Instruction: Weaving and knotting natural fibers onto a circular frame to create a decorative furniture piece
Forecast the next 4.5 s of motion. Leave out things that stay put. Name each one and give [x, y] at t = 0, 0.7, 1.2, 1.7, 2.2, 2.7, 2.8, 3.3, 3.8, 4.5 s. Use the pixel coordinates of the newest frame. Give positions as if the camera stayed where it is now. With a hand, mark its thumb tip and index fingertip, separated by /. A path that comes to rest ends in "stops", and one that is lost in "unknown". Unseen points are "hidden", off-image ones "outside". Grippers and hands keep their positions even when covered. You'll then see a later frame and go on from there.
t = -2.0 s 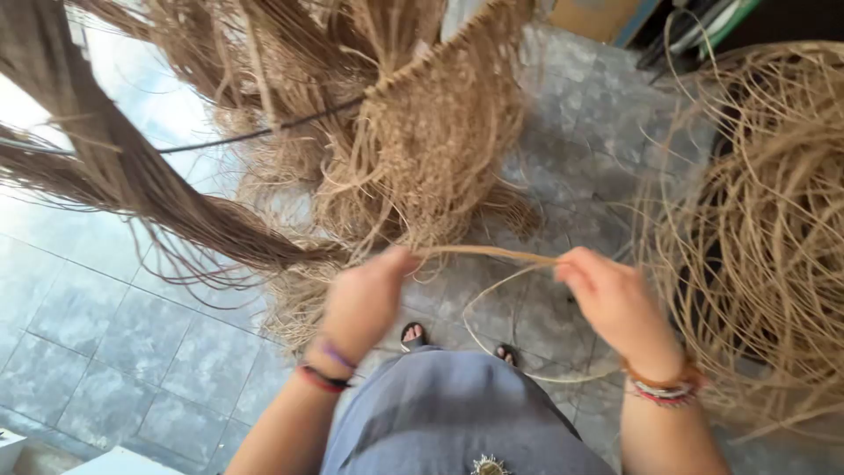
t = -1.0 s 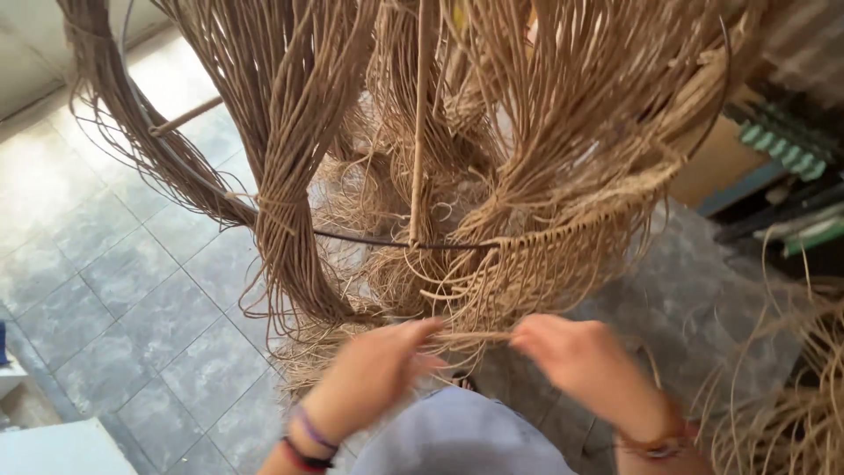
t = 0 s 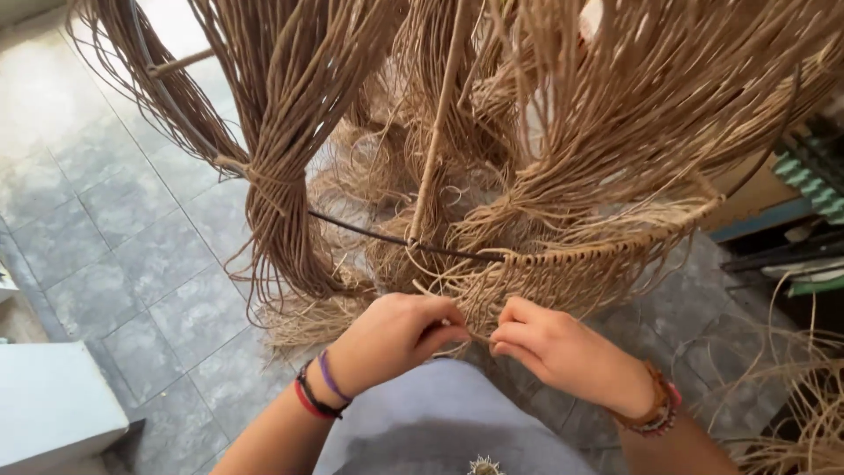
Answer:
tan fiber strand: [480, 336] [463, 323] [468, 266] [475, 275] [470, 284] [456, 302] [453, 303] [458, 293] stops
left hand: [469, 336]/[457, 335] [420, 349]/[429, 336] [464, 265]/[465, 252] [476, 300]/[466, 293] [467, 306]/[470, 292] [459, 327]/[450, 323] [455, 332]/[443, 327] [452, 335]/[460, 302] [447, 366]/[443, 380] [458, 343]/[448, 350]
right hand: [493, 350]/[495, 351] [500, 295]/[478, 278] [477, 261]/[474, 227] [468, 310]/[475, 306] [476, 298]/[475, 295] [456, 313]/[463, 307] [455, 313]/[460, 308] [465, 296]/[465, 293] stops

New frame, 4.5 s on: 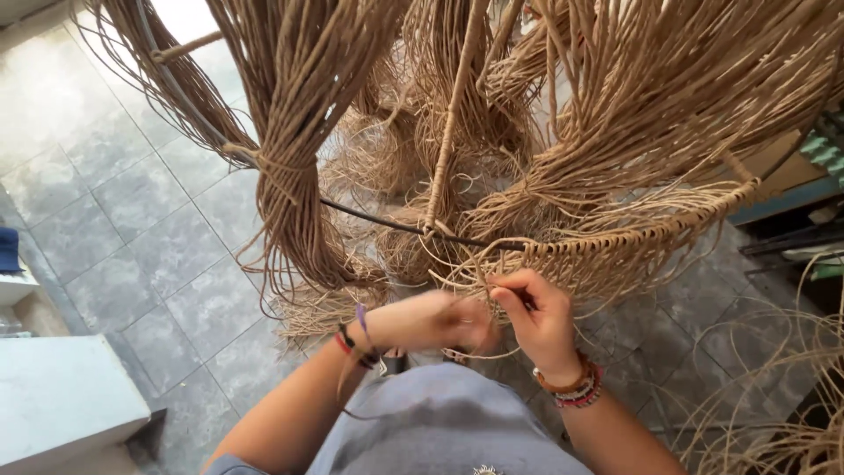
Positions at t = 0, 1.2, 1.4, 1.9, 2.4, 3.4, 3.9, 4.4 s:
tan fiber strand: [483, 280] [474, 287] [470, 287] [465, 275] [467, 273] [448, 278] [432, 264] [451, 254]
left hand: [484, 339]/[474, 345] [451, 340]/[431, 333] [399, 329]/[392, 341] [435, 239]/[442, 273] [398, 147]/[414, 204] [440, 291]/[435, 323] [391, 285]/[442, 255] [449, 263]/[437, 233]
right hand: [494, 285]/[494, 283] [488, 297]/[484, 292] [485, 300]/[482, 295] [479, 291]/[478, 293] [478, 305]/[473, 321] [482, 258]/[490, 249] [525, 260]/[527, 242] [520, 264]/[524, 243]

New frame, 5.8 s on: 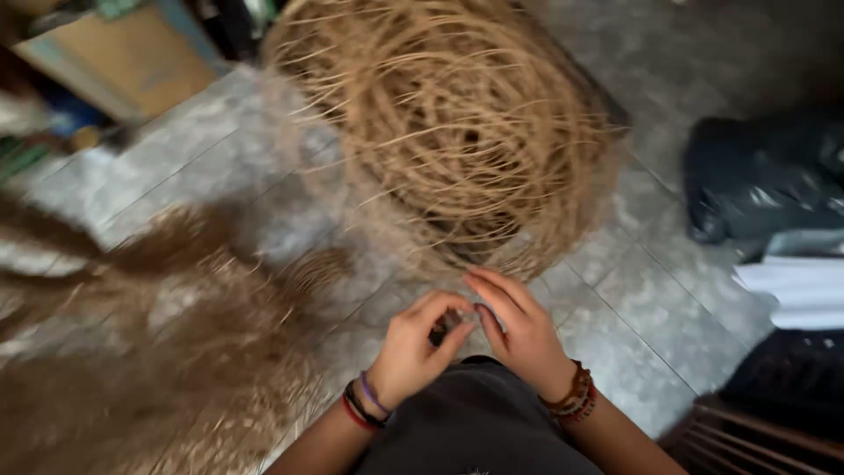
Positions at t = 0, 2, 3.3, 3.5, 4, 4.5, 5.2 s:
tan fiber strand: hidden [564, 233] [562, 216] [559, 213] [537, 213] [567, 218] [561, 251]
left hand: [472, 325]/[473, 311] [511, 179]/[535, 192] [560, 177]/[581, 193] [517, 150]/[541, 164] [465, 150]/[490, 162] [571, 211]/[595, 209] [566, 249]/[575, 245]
right hand: [476, 308]/[464, 278] [596, 268]/[599, 276] [568, 248]/[560, 260] [582, 248]/[558, 253] [600, 258]/[577, 270] [581, 260]/[558, 271] [575, 280]/[580, 300]

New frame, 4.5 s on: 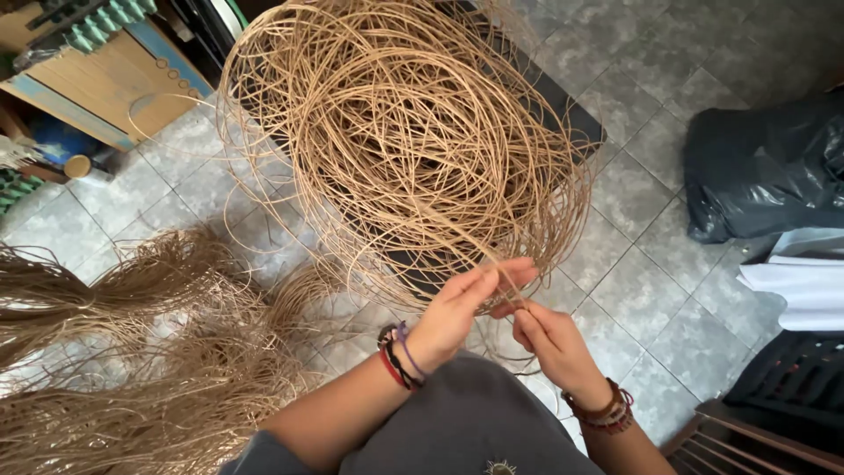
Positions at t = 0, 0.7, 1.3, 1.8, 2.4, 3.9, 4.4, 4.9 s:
tan fiber strand: [501, 269] [493, 306] [417, 338] outside outside outside outside outside
left hand: [494, 270]/[527, 262] [486, 314]/[504, 302] [342, 396]/[346, 394] outside outside outside outside outside
right hand: [519, 311]/[499, 319] [512, 333]/[521, 353] [516, 328]/[509, 319] [365, 449]/[366, 440] outside outside outside outside

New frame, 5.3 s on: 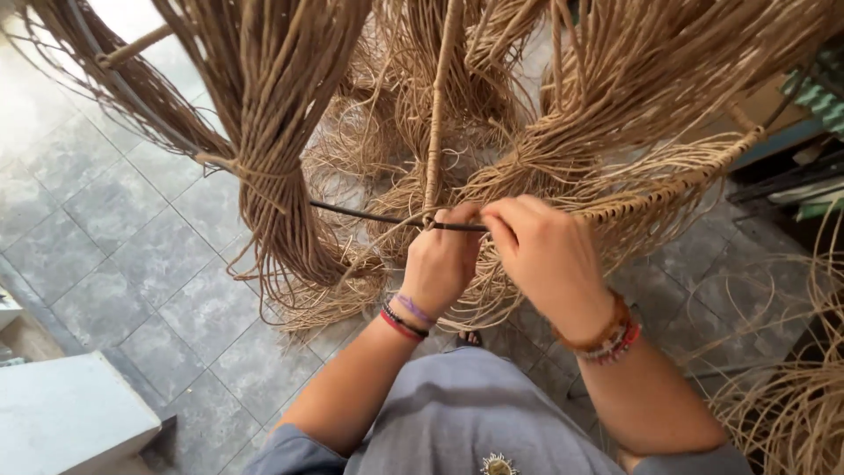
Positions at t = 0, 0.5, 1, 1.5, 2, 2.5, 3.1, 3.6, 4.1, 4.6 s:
tan fiber strand: [472, 219] [494, 252] [489, 260] [494, 263] [492, 268] [488, 263] [489, 259] [493, 260] [496, 255] [483, 255]
left hand: [477, 234]/[480, 205] [501, 306]/[490, 300] [476, 287]/[458, 273] [481, 317]/[474, 312] [463, 291]/[454, 256] [417, 293]/[414, 274] [482, 273]/[484, 262] [478, 287]/[478, 257] [476, 305]/[498, 289] [401, 146]/[418, 206]
right hand: [493, 221]/[494, 215] [496, 302]/[492, 288] [502, 277]/[497, 274] [502, 272]/[490, 284] [496, 277]/[484, 287] [496, 280]/[485, 290] [498, 279]/[483, 283] [494, 281]/[483, 286] [504, 275]/[490, 268] [496, 276]/[481, 296]

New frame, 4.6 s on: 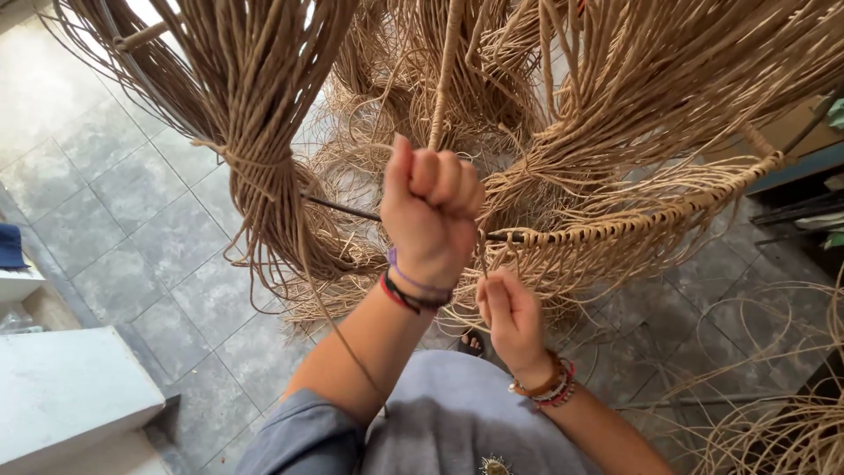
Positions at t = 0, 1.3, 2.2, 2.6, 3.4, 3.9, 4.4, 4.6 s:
tan fiber strand: [481, 256] [453, 259] [510, 241] hidden hidden hidden hidden hidden
left hand: [403, 140]/[417, 202] [434, 284]/[424, 314] [484, 324]/[497, 330] [604, 365]/[611, 378] outside outside outside outside
right hand: [495, 279]/[479, 298] [480, 260]/[484, 246] [508, 246]/[503, 229] [614, 340]/[624, 298] outside outside outside outside

